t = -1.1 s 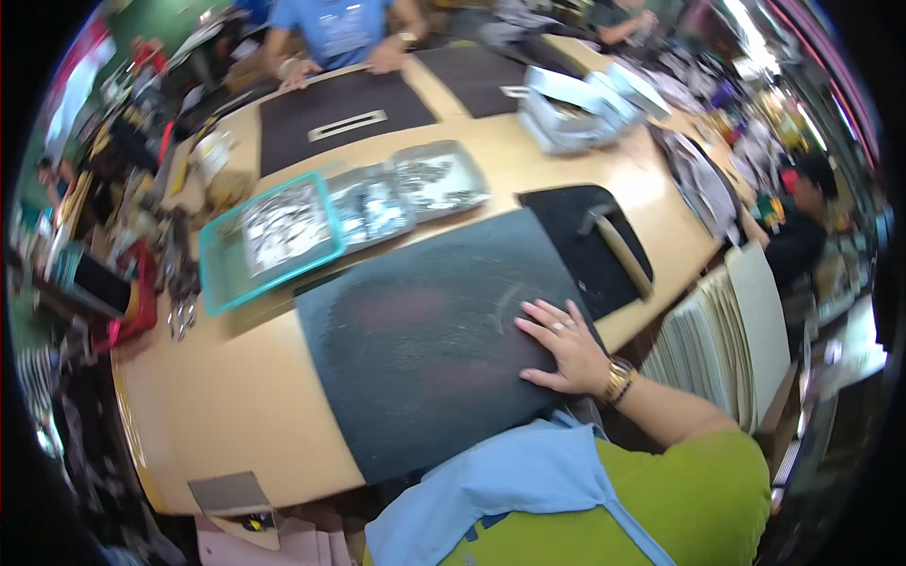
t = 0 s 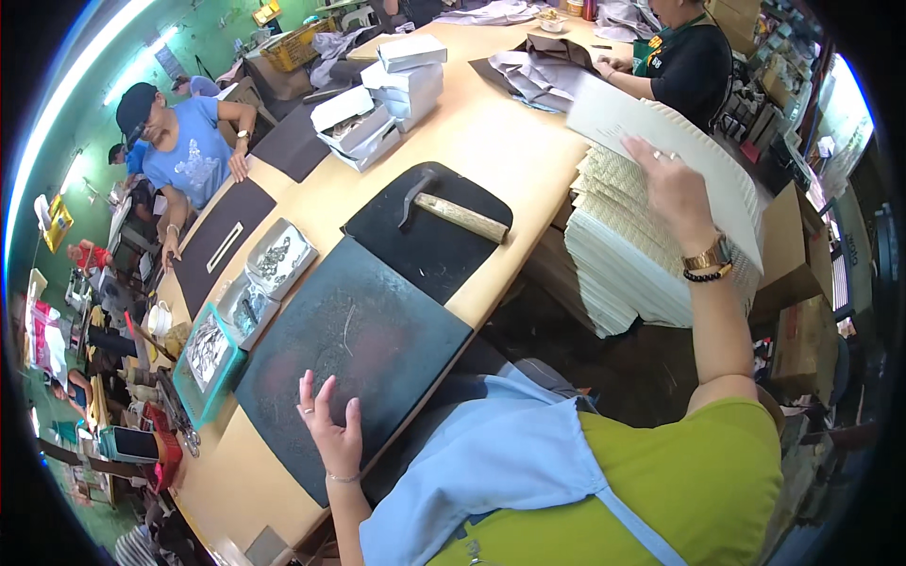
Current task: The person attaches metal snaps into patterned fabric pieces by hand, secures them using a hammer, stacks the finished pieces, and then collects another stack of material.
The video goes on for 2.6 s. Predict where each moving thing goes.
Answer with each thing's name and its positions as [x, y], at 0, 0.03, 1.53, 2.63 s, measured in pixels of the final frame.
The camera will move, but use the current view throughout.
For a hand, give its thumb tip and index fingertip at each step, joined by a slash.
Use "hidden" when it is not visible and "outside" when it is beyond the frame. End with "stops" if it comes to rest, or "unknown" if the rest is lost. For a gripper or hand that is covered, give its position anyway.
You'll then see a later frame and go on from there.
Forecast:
white cardboard sheet: [671, 153] [660, 146] [500, 139] [500, 139]
left hand: [348, 405]/[329, 384] [352, 401]/[332, 381] [365, 394]/[345, 371] [649, 230]/[641, 241]
right hand: [644, 174]/[628, 148] [639, 163]/[618, 139] [637, 226]/[651, 163] [756, 252]/[749, 262]

